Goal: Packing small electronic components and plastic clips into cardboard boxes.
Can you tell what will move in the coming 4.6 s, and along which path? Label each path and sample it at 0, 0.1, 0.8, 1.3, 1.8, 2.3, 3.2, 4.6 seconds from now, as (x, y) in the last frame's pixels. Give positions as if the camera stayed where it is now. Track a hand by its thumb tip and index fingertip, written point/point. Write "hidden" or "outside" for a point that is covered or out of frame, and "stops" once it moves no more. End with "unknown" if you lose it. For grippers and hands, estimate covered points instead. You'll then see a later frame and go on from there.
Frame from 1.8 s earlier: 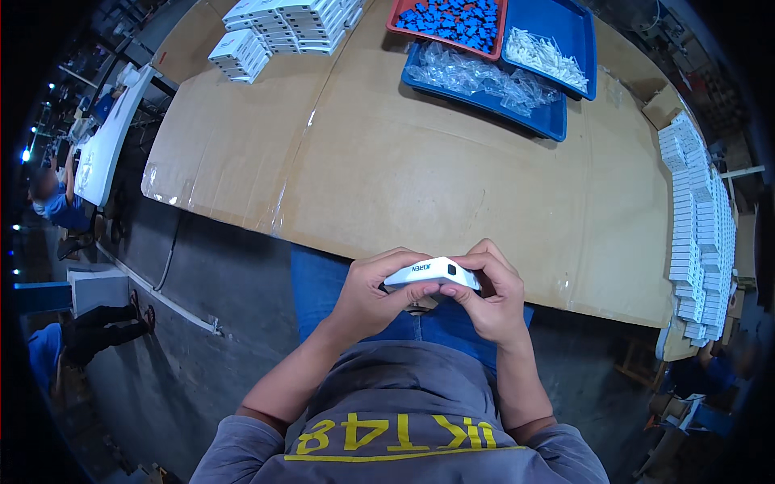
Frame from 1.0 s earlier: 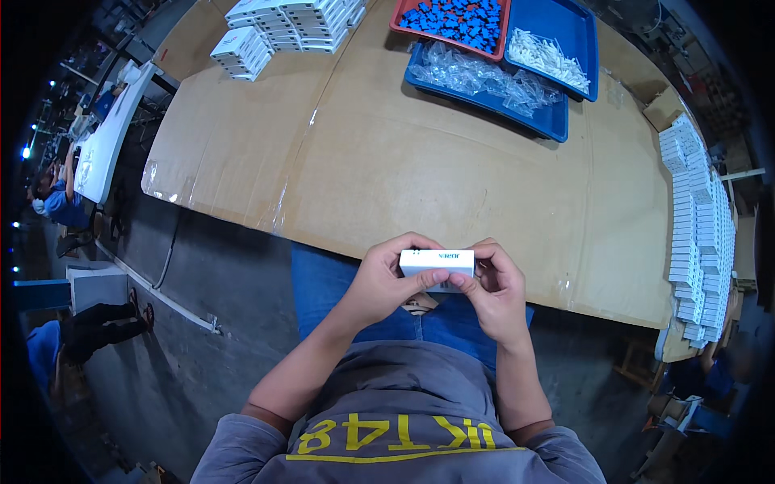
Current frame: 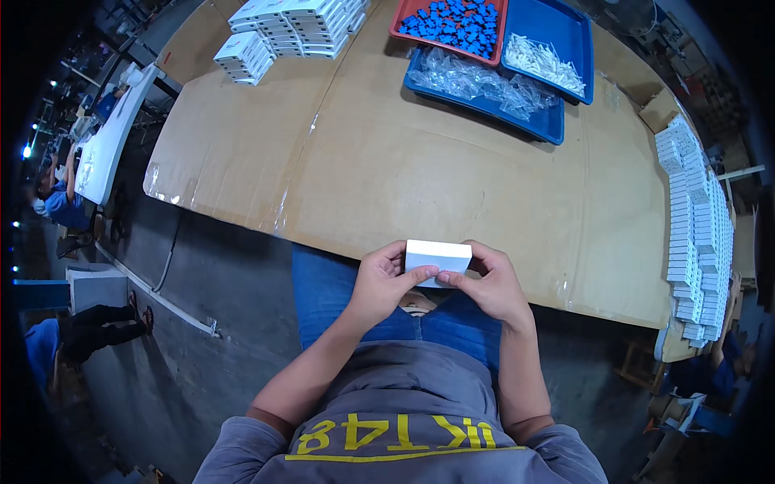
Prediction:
small white plastic box: (437, 260) (440, 261) (452, 272) (475, 292) (481, 309) (456, 268) (693, 280) hidden
left hand: (433, 271)/(428, 247) (433, 270)/(429, 247) (452, 285)/(454, 254) (463, 311)/(461, 283) (479, 312)/(483, 270) (459, 308)/(440, 259) (483, 243)/(482, 235) (510, 254)/(511, 243)
right hand: (443, 279)/(444, 259) (442, 277)/(446, 263) (467, 287)/(471, 263) (485, 302)/(498, 272) (486, 295)/(461, 282) (444, 306)/(496, 253) (697, 287)/(692, 286) (699, 283)/(703, 283)

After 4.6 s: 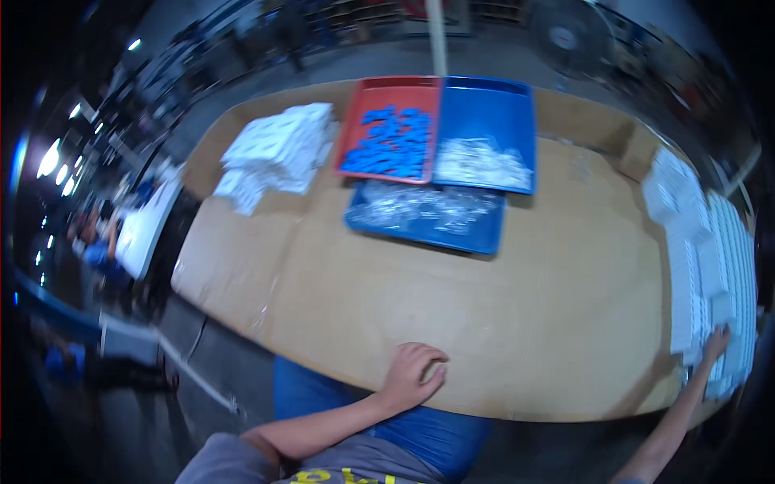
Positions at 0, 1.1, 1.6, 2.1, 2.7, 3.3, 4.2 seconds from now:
small white plastic box: hidden (300, 114) (300, 114) (306, 114) (228, 113) (367, 337) (354, 366)
left hand: (439, 368)/(439, 358) (255, 257)/(253, 253) (262, 246)/(253, 234) (263, 246)/(253, 235) (265, 246)/(256, 236) (324, 280)/(331, 285) (353, 358)/(384, 358)
right hand: (720, 321)/(725, 318) (325, 180)/(327, 176) (298, 106)/(306, 102) (294, 119)/(312, 113) (263, 111)/(273, 97) (385, 311)/(378, 295) (340, 395)/(356, 346)

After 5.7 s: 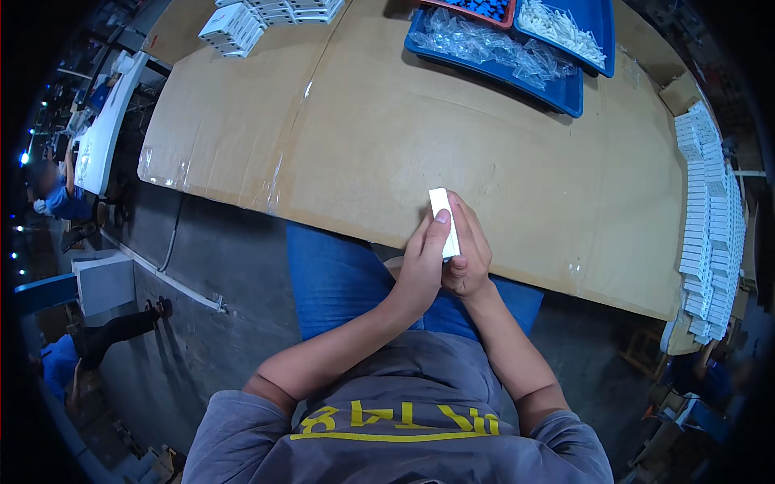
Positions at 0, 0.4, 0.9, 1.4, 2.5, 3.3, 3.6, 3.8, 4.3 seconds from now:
small white plastic box: (444, 224) (438, 223) (423, 214) (417, 215) (412, 220) (405, 228) (408, 234) (410, 238) (413, 238)
left hand: (441, 213)/(460, 214) (430, 212)/(451, 214) (423, 207)/(412, 172) (414, 206)/(414, 175) (406, 218)/(406, 177) (422, 250)/(397, 182) (418, 266)/(401, 189) (411, 262)/(404, 195) (406, 266)/(404, 197)
right hand: (459, 260)/(451, 196) (454, 253)/(442, 193) (430, 235)/(429, 197) (421, 241)/(429, 202) (421, 245)/(426, 203) (411, 243)/(413, 205) (412, 243)/(409, 214) (419, 249)/(412, 216) (425, 248)/(414, 219)

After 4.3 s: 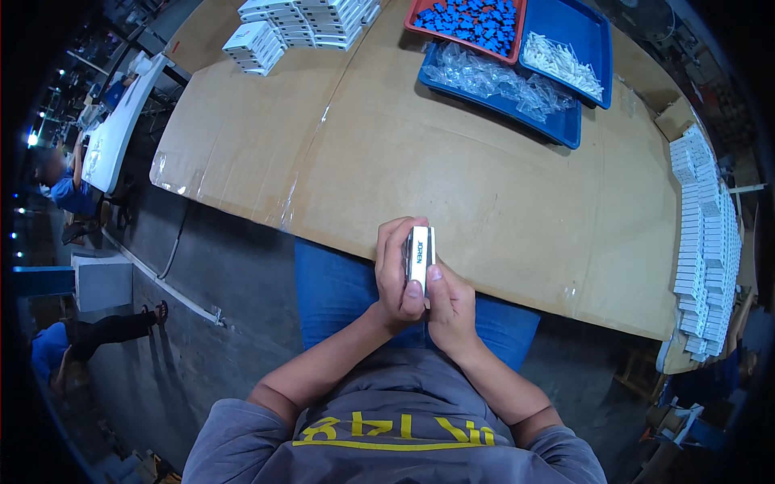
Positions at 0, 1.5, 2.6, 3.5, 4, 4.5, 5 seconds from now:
small white plastic box: (421, 259) (445, 267) (423, 236) (429, 237) (428, 241) (426, 245) (430, 248)
left hand: (415, 284)/(414, 221) (428, 240)/(457, 249) (420, 227)/(429, 219) (433, 239)/(420, 192) (423, 229)/(425, 199) (415, 243)/(427, 200) (420, 257)/(432, 202)
right hand: (431, 269)/(422, 242) (445, 305)/(451, 242) (438, 264)/(441, 231) (454, 246)/(443, 229) (429, 266)/(438, 231) (435, 273)/(442, 236) (442, 282)/(446, 241)

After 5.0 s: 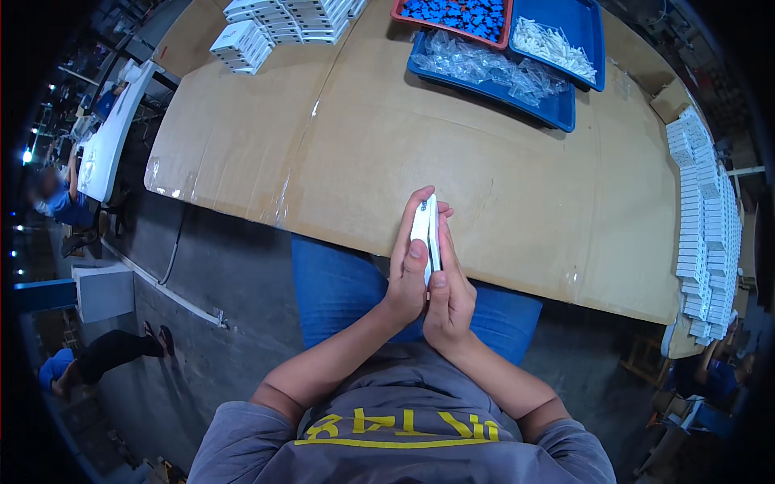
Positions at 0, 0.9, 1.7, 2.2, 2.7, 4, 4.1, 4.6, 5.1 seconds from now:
small white plastic box: (426, 237) (426, 246) (423, 265) (425, 234) (446, 256) (439, 235) (434, 238) (417, 223) (414, 227)
left hand: (416, 246)/(427, 190) (445, 265)/(415, 190) (404, 299)/(429, 227) (416, 251)/(415, 187) (423, 224)/(462, 228) (454, 266)/(417, 195) (444, 259)/(417, 196) (402, 207)/(429, 210) (400, 211)/(428, 218)
right hand: (440, 271)/(443, 229) (433, 252)/(442, 213) (437, 266)/(429, 230) (434, 263)/(453, 209) (425, 289)/(446, 224) (476, 250)/(446, 209) (473, 243)/(443, 205) (429, 255)/(434, 216) (429, 254)/(431, 221)

